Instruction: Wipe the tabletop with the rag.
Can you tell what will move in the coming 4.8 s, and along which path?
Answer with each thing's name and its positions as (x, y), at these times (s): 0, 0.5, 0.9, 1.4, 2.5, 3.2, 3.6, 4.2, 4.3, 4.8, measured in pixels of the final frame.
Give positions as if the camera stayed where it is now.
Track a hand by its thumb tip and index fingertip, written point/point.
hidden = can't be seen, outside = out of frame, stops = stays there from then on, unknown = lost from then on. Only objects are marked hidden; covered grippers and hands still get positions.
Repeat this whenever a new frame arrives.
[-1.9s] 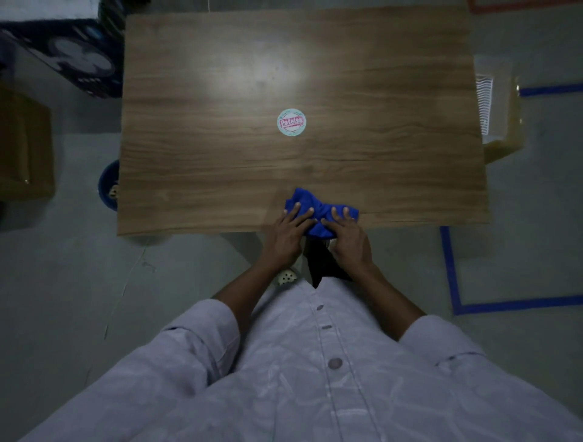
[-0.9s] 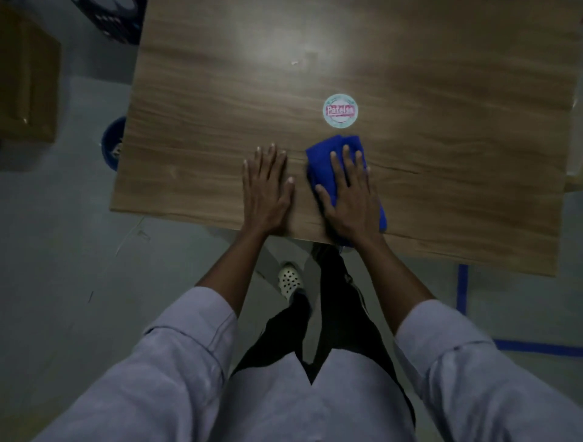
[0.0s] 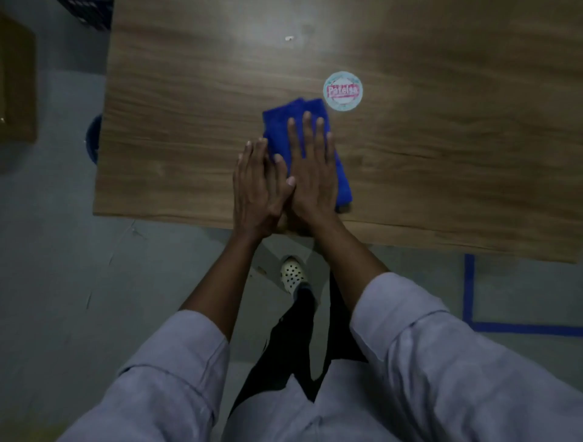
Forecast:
blue rag: (307, 151) (334, 155) (304, 180) (322, 113) (326, 35) outside outside outside outside outside
left hand: (290, 177)/(262, 145) (294, 179)/(265, 149) (288, 176)/(254, 147) (296, 108)/(272, 84) (295, 21)/outside (301, 25)/outside (303, 23)/outside (300, 34)/outside (300, 36)/outside (300, 37)/outside
right hand: (283, 152)/(301, 119) (308, 166)/(319, 125) (279, 199)/(283, 158) (302, 112)/(316, 78) (300, 53)/(296, 18) outside outside outside outside outside

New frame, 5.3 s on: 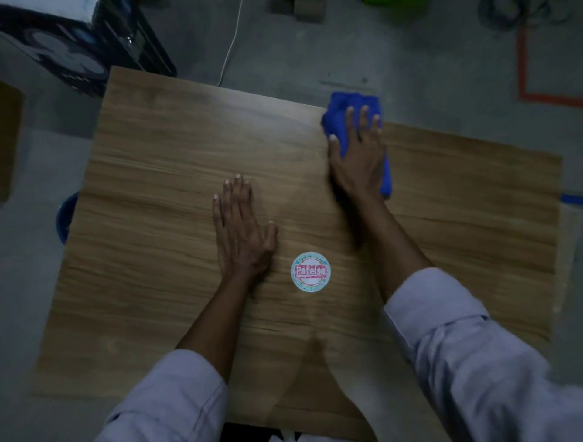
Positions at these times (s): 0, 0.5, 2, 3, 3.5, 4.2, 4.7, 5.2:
blue rag: (357, 143) (348, 155) (278, 405) (246, 403) (247, 347) (246, 337) (254, 302) (264, 226)
left hand: (270, 224)/(244, 184) (268, 224)/(245, 186) (225, 434)/(216, 380) outside/(170, 419) (229, 362)/(230, 329) (235, 360)/(233, 326) (242, 322)/(240, 288) (251, 240)/(247, 214)
right hand: (334, 140)/(354, 112) (328, 164)/(332, 136) (266, 418)/(253, 381) (228, 420)/(214, 389) (242, 364)/(275, 329) (244, 359)/(267, 325) (252, 324)/(276, 290) (264, 236)/(277, 211)

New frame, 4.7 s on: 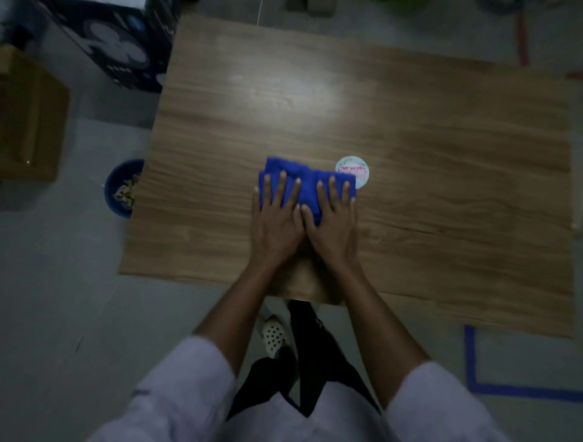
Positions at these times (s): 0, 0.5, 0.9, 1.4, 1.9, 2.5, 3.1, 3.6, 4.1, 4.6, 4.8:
blue rag: (306, 191) (310, 134) (311, 98) (314, 196) (324, 179) (325, 114) (317, 178) (333, 79) (330, 95) (339, 60) (346, 68)
left hand: (297, 209)/(293, 182) (301, 144)/(294, 127) (300, 106)/(296, 94) (307, 214)/(299, 202) (313, 190)/(304, 175) (309, 122)/(301, 106) (313, 188)/(306, 162) (327, 84)/(320, 65) (320, 104)/(319, 79) (293, 66)/(286, 51) (293, 67)/(284, 51)
right hand: (306, 207)/(324, 184) (312, 140)/(320, 123) (315, 102)/(320, 86) (321, 205)/(319, 186) (326, 186)/(331, 166) (320, 120)/(327, 102) (322, 191)/(333, 171) (337, 86)/(348, 70) (338, 105)/(340, 89) (339, 36)/(365, 31) (337, 61)/(368, 47)

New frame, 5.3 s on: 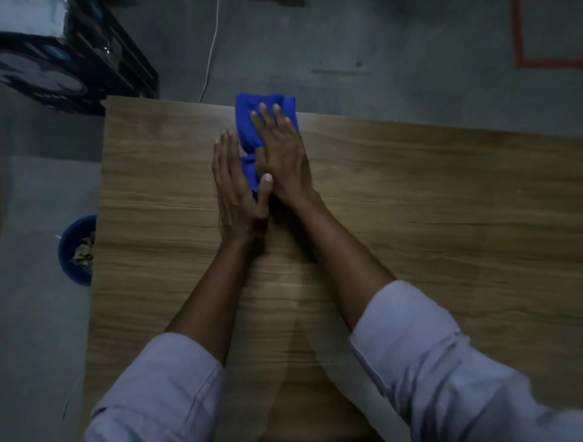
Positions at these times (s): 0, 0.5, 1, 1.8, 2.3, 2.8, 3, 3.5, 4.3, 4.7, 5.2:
blue rag: (269, 143) (287, 171) (380, 187) (322, 160) (360, 203) (366, 298) (343, 282) (346, 419) outside outside (306, 439)
left hand: (267, 167)/(232, 138) (261, 169)/(233, 140) (271, 174)/(252, 144) (271, 178)/(252, 148) (289, 274)/(276, 235) (282, 348)/(260, 310) (278, 371)/(257, 334) (273, 436)/(265, 398) outside outside outside/(227, 407)
right hand: (263, 150)/(261, 118) (266, 173)/(281, 138) (359, 164)/(390, 135) (282, 147)/(294, 112) (322, 187)/(335, 151) (341, 294)/(339, 254) (305, 274)/(311, 241) (299, 424)/(308, 360) outside/(342, 414) outside/(268, 421) (273, 434)/(286, 394)

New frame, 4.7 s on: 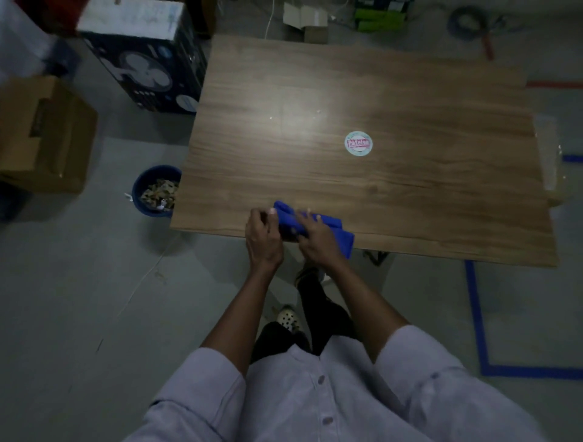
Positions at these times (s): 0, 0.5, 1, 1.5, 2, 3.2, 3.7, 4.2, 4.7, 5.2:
blue rag: (312, 230) (324, 216) (290, 170) (319, 140) (342, 120) (318, 84) (324, 65) (320, 77) (315, 76) (278, 75)
left hand: (271, 210)/(271, 219) (274, 206)/(272, 196) (274, 167)/(253, 149) (280, 165)/(262, 148) (274, 131)/(261, 118) (275, 75)/(260, 69) (279, 77)/(263, 70) (275, 73)/(251, 67) (269, 70)/(247, 65) (267, 71)/(254, 71)
right hand: (297, 230)/(299, 207) (302, 207)/(312, 185) (271, 165)/(277, 144) (298, 129)/(310, 111) (325, 104)/(334, 91) (300, 72)/(305, 59) (308, 49)/(317, 37) (302, 64)/(309, 52) (297, 66)/(303, 53) (260, 70)/(261, 54)

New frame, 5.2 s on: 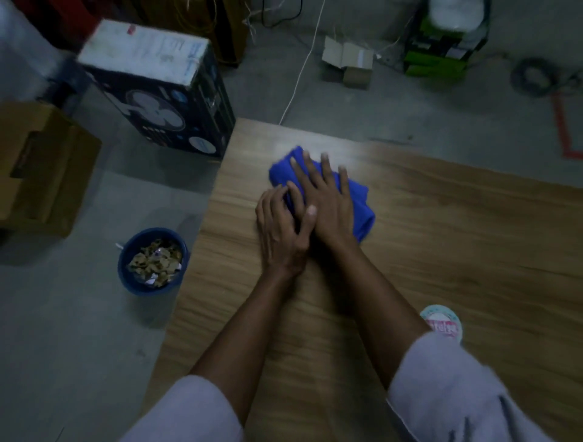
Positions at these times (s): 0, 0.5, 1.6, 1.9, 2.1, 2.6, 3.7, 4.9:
blue rag: (322, 195) (335, 186) (318, 232) (369, 284) (315, 275) (324, 223) (341, 213) (270, 190)
left hand: (309, 206)/(287, 192) (269, 209)/(258, 184) (280, 235)/(261, 194) (269, 270)/(251, 227) (265, 254)/(253, 219) (261, 234)/(253, 204) (256, 199)/(255, 183) (251, 198)/(245, 177)
right hand: (295, 188)/(300, 161) (311, 164)/(329, 145) (289, 215)/(299, 188) (349, 255)/(374, 233) (284, 256)/(304, 227) (295, 206)/(313, 180) (309, 191)/(335, 170) (241, 201)/(245, 177)

